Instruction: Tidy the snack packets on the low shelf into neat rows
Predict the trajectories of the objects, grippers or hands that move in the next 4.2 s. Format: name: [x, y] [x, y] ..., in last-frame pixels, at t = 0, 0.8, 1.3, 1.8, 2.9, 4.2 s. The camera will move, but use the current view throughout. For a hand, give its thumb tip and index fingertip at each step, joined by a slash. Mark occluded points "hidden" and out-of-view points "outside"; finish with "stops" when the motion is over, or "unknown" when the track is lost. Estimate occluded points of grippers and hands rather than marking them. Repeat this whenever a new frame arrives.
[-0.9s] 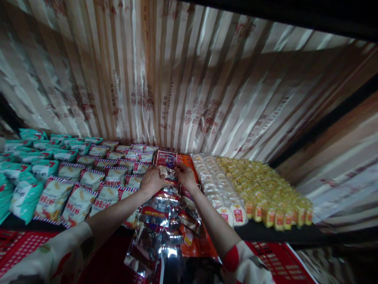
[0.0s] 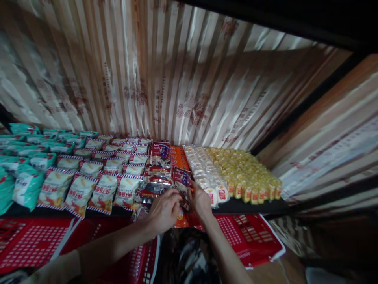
maroon and purple foil snack packet: [182, 187] [181, 188] [186, 197] [207, 224] [164, 167] [160, 164]
left hand: [176, 203]/[182, 200] [173, 237]/[181, 237] [175, 234]/[182, 233] [196, 221]/[195, 212] [158, 175]/[159, 165] [157, 171]/[154, 161]
right hand: [190, 188]/[189, 181] [181, 206]/[183, 190] [200, 201]/[194, 191] [221, 259]/[215, 242] [169, 173]/[171, 163] [165, 161]/[166, 156]

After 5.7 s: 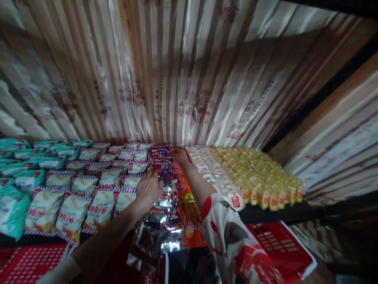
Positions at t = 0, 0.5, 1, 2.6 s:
left hand: [159, 181]/[157, 170] [158, 176]/[156, 165] [158, 174]/[158, 164] [172, 190]/[175, 179]

